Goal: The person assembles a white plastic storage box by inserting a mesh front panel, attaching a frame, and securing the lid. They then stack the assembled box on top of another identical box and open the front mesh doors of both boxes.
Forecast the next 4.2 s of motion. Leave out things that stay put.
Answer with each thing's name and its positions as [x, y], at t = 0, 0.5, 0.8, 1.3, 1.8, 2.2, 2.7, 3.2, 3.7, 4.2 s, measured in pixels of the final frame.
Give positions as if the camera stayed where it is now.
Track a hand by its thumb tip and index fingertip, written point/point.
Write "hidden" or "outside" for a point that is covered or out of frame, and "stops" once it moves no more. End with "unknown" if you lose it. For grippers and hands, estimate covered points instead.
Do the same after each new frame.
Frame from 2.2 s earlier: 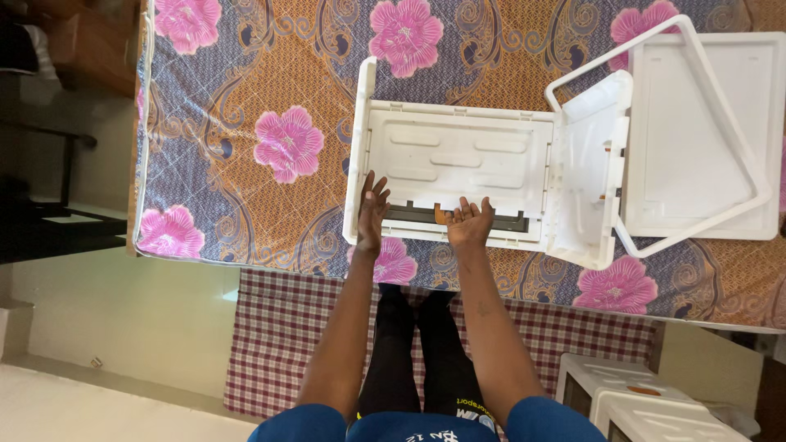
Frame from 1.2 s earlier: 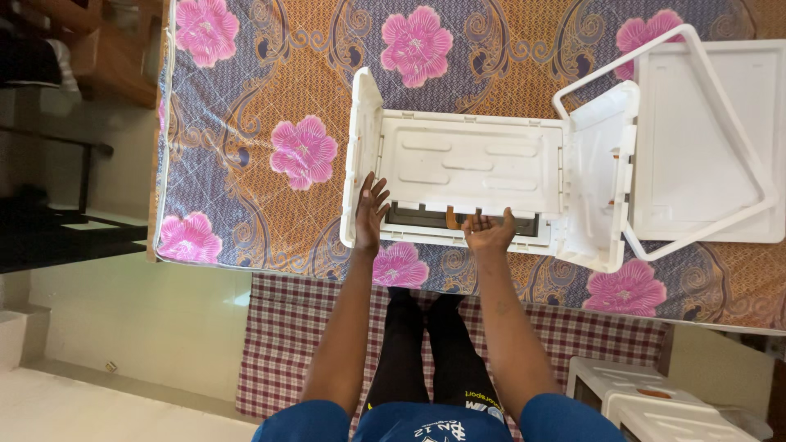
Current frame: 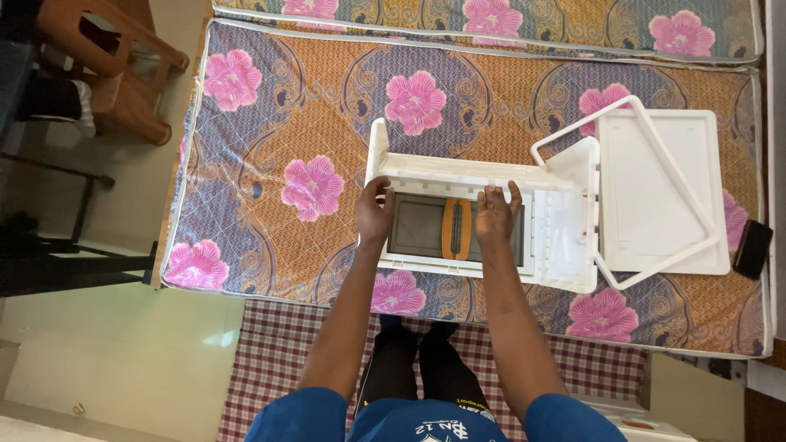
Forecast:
white folding plastic storage box: [479, 214] [477, 218] [478, 216] [479, 212] [475, 214] [469, 222] [424, 248] [420, 252] [427, 249] [441, 236]
left hand: [391, 189]/[387, 179] [371, 193]/[364, 180] [367, 190]/[356, 176] [364, 190]/[361, 182] [367, 195]/[364, 186] [380, 209]/[379, 198] [437, 224]/[423, 184] [443, 228]/[422, 182] [451, 229]/[431, 184] [433, 231]/[413, 203]
right hand: [492, 191]/[512, 185] [470, 188]/[499, 163] [470, 180]/[504, 149] [472, 173]/[505, 138] [462, 172]/[496, 135] [484, 189]/[514, 165] [516, 234]/[550, 215] [512, 238]/[542, 221] [527, 235]/[552, 221] [486, 229]/[496, 214]

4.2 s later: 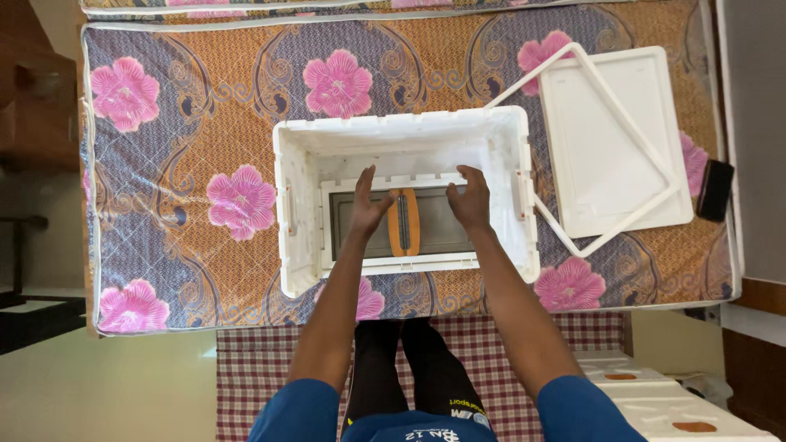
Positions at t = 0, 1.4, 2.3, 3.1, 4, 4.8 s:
white folding plastic storage box: [405, 199] [396, 173] [412, 184] [410, 191] [382, 189] [379, 179]
left hand: [396, 195]/[371, 168] [355, 176]/[350, 144] [377, 208]/[367, 181] [380, 258]/[370, 227] [308, 272]/[300, 265] [292, 251]/[279, 240]
right hand: [451, 185]/[459, 167] [424, 168]/[424, 138] [436, 203]/[448, 171] [445, 228]/[455, 197] [368, 246]/[367, 239] [370, 250]/[367, 239]

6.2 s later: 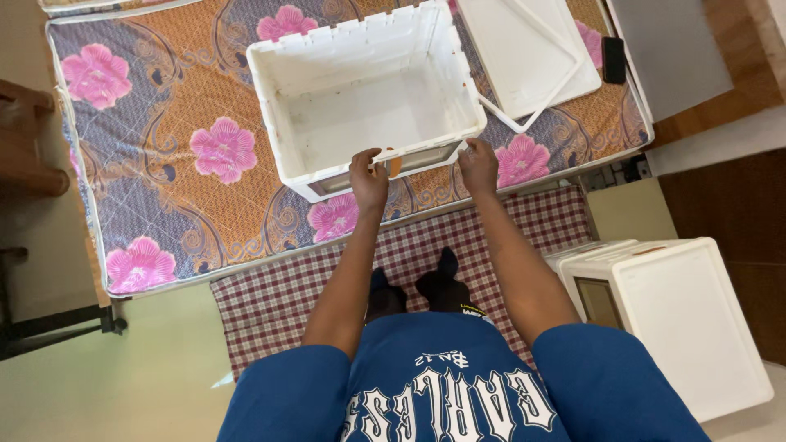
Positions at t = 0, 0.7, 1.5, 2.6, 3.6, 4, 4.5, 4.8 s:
white folding plastic storage box: [366, 101] [372, 101] [383, 97] [388, 152] stops
left hand: [377, 166]/[379, 152] [422, 166]/[426, 147] [431, 168]/[436, 145] [484, 131]/[481, 107] [566, 101]/[549, 75] [635, 132]/[613, 103] [649, 149]/[622, 125] [646, 153]/[621, 134]
right hand: [460, 153]/[469, 141] [492, 142]/[499, 123] [499, 151]/[505, 124] [648, 169]/[664, 153] [759, 151]/[769, 141] outside outside [759, 171]/[764, 156]

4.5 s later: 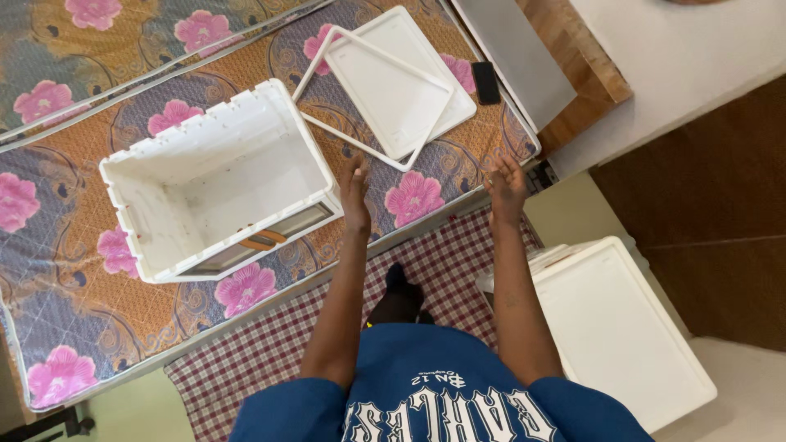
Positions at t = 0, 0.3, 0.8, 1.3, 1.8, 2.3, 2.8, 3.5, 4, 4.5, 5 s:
white rectangular plastic frame: [371, 98] [371, 98] [371, 98] [371, 98] [394, 93] [406, 95] [417, 95] [390, 113] [360, 107] [345, 83] [317, 84]
left hand: [359, 171]/[356, 155] [379, 173]/[376, 160] [377, 151]/[367, 144] [377, 149]/[371, 147] [390, 152]/[385, 148] [410, 162]/[406, 157] [403, 152]/[400, 148] [367, 184]/[360, 178] [354, 183]/[341, 172] [347, 174]/[333, 163] [306, 195]/[291, 180]
right hand: [494, 169]/[505, 156] [493, 169]/[502, 156] [474, 148]/[480, 139] [439, 158]/[442, 155] [432, 153]/[433, 155] [447, 142]/[447, 142] [470, 148]/[468, 146] [487, 171]/[482, 168] [486, 159]/[477, 146] [469, 159]/[474, 141] [457, 164]/[462, 138]

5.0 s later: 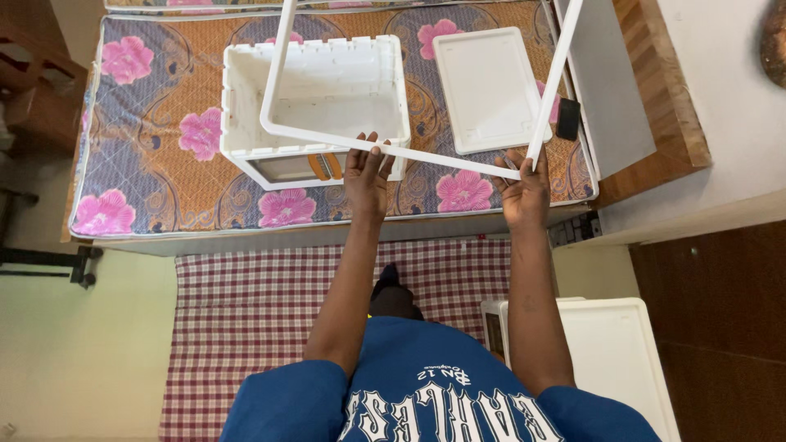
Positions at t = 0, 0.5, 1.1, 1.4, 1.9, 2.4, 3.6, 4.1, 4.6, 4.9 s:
white rectangular plastic frame: [418, 52] [387, 54] [310, 70] [288, 76] [284, 93] [304, 97] [315, 99] [312, 107] [319, 120] [317, 121]
left hand: [375, 151]/[364, 135] [305, 154]/[295, 143] [221, 148]/[202, 139] [201, 155]/[190, 149] [206, 170]/[204, 167] [228, 167]/[223, 164] [239, 170]/[235, 167] [237, 181]/[230, 176] [241, 189]/[234, 185] [242, 189]/[236, 183]
right hand: [531, 160]/[539, 139] [499, 165]/[505, 148] [434, 158]/[450, 141] [416, 160]/[427, 140] [408, 168]/[419, 151] [409, 164]/[418, 144] [417, 163]/[425, 146] [412, 169]/[421, 154] [415, 173]/[424, 162] [415, 174]/[423, 167]

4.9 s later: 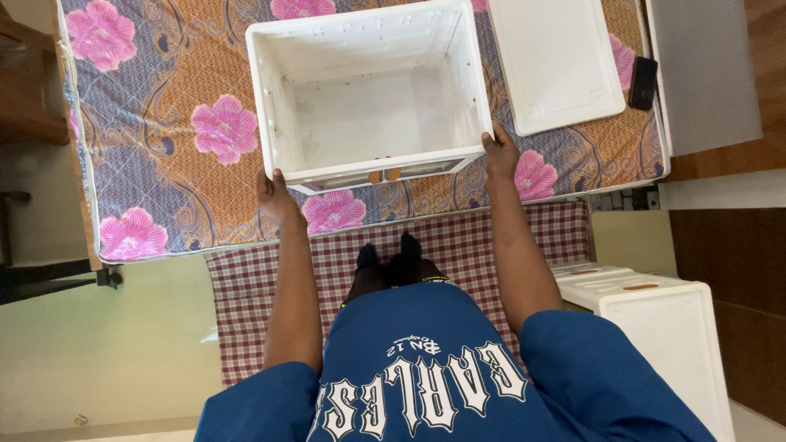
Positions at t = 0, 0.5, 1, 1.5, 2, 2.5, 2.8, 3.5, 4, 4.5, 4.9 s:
white folding plastic storage box: [370, 96] [370, 96] [370, 96] [370, 96] [370, 96] [370, 96] [370, 96] [382, 88] [373, 75] [387, 74] [411, 79]
white rectangular plastic frame: [370, 87] [371, 95] [365, 90] [366, 94] [360, 80] [369, 87] [375, 86] [373, 81] [366, 65] [383, 68] [408, 73]
left hand: [277, 172]/[268, 164] [287, 175]/[272, 166] [362, 157]/[356, 148] [433, 161]/[434, 146] [466, 141]/[470, 130] [462, 148]/[464, 136] [464, 148]/[465, 136] [446, 148]/[451, 134] [409, 144]/[413, 132] [406, 147]/[409, 135] [407, 150]/[408, 139]
right hand: [483, 135]/[492, 123] [483, 144]/[489, 129] [488, 139]/[490, 133] [485, 141]/[485, 136] [478, 134]/[479, 128] [478, 138]/[478, 128] [477, 141]/[479, 125] [462, 139]/[464, 128] [448, 136]/[447, 132] [427, 145]/[431, 134] [427, 148]/[428, 137]

